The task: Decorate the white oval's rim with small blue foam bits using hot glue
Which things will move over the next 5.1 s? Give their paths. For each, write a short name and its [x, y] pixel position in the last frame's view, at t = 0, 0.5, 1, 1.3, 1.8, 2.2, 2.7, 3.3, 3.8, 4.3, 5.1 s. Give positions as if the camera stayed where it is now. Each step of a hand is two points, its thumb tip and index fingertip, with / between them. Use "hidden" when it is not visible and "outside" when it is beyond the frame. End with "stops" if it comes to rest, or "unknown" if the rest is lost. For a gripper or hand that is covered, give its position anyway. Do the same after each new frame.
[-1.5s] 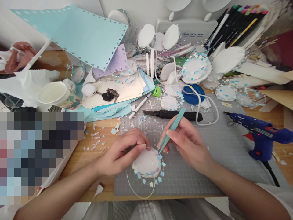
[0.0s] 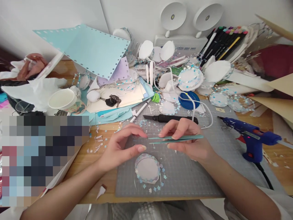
teal tweezers: [176, 139] [171, 144] [186, 133] [184, 129] [179, 129] [181, 134] [174, 142] [169, 147] [171, 145] [178, 143] [174, 140]
small blue foam bit: hidden hidden hidden hidden hidden hidden hidden [153, 147] [154, 145] [147, 140] [147, 143]
left hand: [146, 149]/[148, 140] [145, 148]/[145, 147] [140, 144]/[138, 146] [134, 133]/[133, 144] [138, 137]/[144, 142] [144, 141]/[144, 143] [147, 146]/[147, 145] [140, 137]/[132, 143] [138, 135]/[136, 142] [146, 145]/[146, 144] [145, 145]/[149, 147]
right hand: [169, 146]/[177, 141] [163, 154]/[171, 150] [175, 138]/[184, 134] [172, 130]/[178, 130] [168, 131]/[172, 132] [170, 136]/[177, 137] [164, 147]/[171, 145] [158, 151]/[163, 153] [160, 148]/[164, 151] [167, 146]/[172, 147] [164, 144]/[171, 142]

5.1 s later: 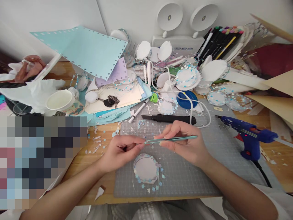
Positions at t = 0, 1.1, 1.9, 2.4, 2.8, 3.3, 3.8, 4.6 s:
teal tweezers: [172, 139] [169, 138] [159, 155] [128, 158] [126, 158] [128, 158] [129, 162] [131, 163]
blue hot glue gun: [249, 133] [249, 133] [249, 133] [249, 133] [249, 133] [289, 126] [182, 129] [182, 131]
small blue foam bit: [145, 142] [145, 145] [134, 134] [125, 125] [131, 128] [134, 128] [138, 133] [141, 137]
left hand: [143, 145]/[148, 147] [143, 148]/[148, 151] [137, 141]/[134, 156] [130, 135]/[132, 148] [133, 139]/[132, 152] [135, 141]/[133, 153] [139, 146]/[135, 159] [141, 150]/[134, 165]
right hand: [162, 143]/[169, 141] [161, 143]/[168, 140] [148, 147]/[147, 154] [166, 160]/[152, 160] unknown

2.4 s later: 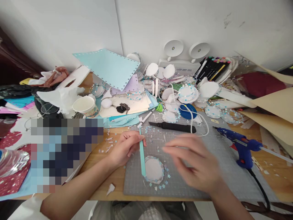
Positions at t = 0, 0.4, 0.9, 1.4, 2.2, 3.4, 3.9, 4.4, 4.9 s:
teal tweezers: [142, 154] [139, 155] [140, 155] [142, 158] [144, 159] [146, 158] [146, 153] [185, 130] [177, 133]
blue hot glue gun: [241, 143] [241, 143] [270, 136] [186, 133] [186, 136] hidden [237, 141] stops
small blue foam bit: [140, 127] [143, 130] [146, 130] [149, 135] [152, 138] [147, 130] [155, 130] [164, 131] [165, 149]
left hand: [144, 135]/[145, 146] [145, 139]/[144, 150] [147, 141]/[145, 152] [150, 145]/[146, 157] [152, 149]/[146, 161] [149, 141]/[150, 153] [145, 134]/[132, 150] [155, 151]/[155, 151] [155, 154]/[156, 158]

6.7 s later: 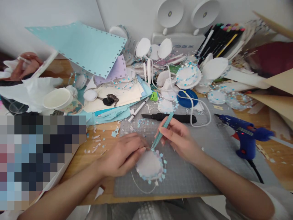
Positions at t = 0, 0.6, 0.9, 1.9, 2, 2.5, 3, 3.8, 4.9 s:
teal tweezers: [163, 131] [175, 117] [167, 135] [168, 135] [167, 134] [176, 148] [173, 159] [169, 164] [180, 157]
white oval with blue-decorated wire rim: [150, 164] [145, 150] [144, 148] [146, 157] [148, 156] [144, 154] [144, 154] [139, 144] [144, 150]
left hand: [143, 150]/[150, 154] [136, 139]/[141, 139] [135, 136]/[139, 140] [152, 185]/[159, 140] [152, 181]/[157, 138] [150, 176]/[152, 137] [151, 176]/[151, 138] [150, 158]/[144, 131] [137, 142]/[154, 132]
right hand: [161, 127]/[161, 129] [173, 119]/[174, 122] [154, 142]/[158, 145] [153, 144]/[156, 146] [155, 137]/[154, 144] [161, 141]/[151, 141] [160, 149]/[149, 146] [159, 154]/[147, 148] [157, 153]/[154, 164]

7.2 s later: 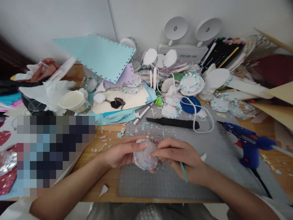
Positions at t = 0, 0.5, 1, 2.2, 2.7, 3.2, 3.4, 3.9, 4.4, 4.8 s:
teal tweezers: [183, 169] [214, 152] [203, 136] [179, 146] [189, 152] [183, 158] [181, 160] [178, 159] [173, 159] [184, 153]
white oval with blue-decorated wire rim: [146, 154] [147, 148] [149, 149] [154, 153] [154, 153] [154, 153] [154, 153] [154, 153] [153, 152] [156, 141]
small white paper scrap: hidden hidden [175, 139] [144, 139] [132, 125] [133, 126] [133, 125] [133, 126] [135, 127] [135, 128]
left hand: [146, 146]/[157, 147] [143, 144]/[156, 133] [142, 142]/[156, 134] [147, 144]/[151, 143] [138, 128]/[136, 133] [138, 127]/[138, 131] [138, 127]/[138, 132] [139, 128]/[138, 133] [140, 129]/[140, 134] [141, 130]/[140, 136]
right hand: [164, 155]/[153, 158] [187, 134]/[175, 135] [208, 115]/[195, 136] [172, 147]/[169, 146] [182, 141]/[180, 151] [168, 164]/[175, 158] [167, 164]/[172, 159] [163, 161]/[170, 158] [162, 158]/[168, 157] [172, 146]/[181, 150]

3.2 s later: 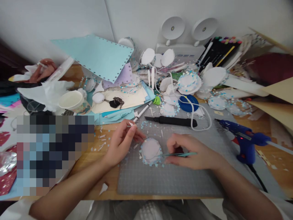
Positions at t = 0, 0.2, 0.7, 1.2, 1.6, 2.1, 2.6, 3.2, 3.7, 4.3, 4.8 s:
teal tweezers: [180, 155] [179, 157] [176, 156] [171, 156] [181, 150] [192, 144] [190, 129] [177, 137] [198, 120] [222, 117] [191, 133]
white oval with blue-decorated wire rim: [152, 151] [152, 151] [152, 151] [151, 149] [154, 138] [151, 135] [153, 145] [156, 153] [165, 137] [176, 123] [160, 136]
small white paper scrap: [131, 124] [132, 124] [132, 124] [133, 125] [134, 126] [126, 127] [128, 127] [138, 139] [125, 122] [123, 122] hidden
left hand: [137, 126]/[136, 130] [137, 125]/[136, 130] [138, 126]/[136, 132] [138, 127]/[138, 132] [139, 128]/[138, 134] [131, 130]/[132, 139] [131, 127]/[125, 138] [140, 142]/[134, 150] [128, 123]/[124, 133] [127, 123]/[126, 129] [152, 153]/[151, 124]
right hand: [166, 160]/[173, 155] [165, 161]/[170, 155] [162, 158]/[168, 155] [160, 156]/[166, 155] [170, 144]/[179, 147] [180, 134]/[193, 141] [186, 119]/[196, 124] [174, 125]/[178, 132] [200, 108]/[204, 117] [225, 106]/[225, 111] [189, 119]/[195, 127]

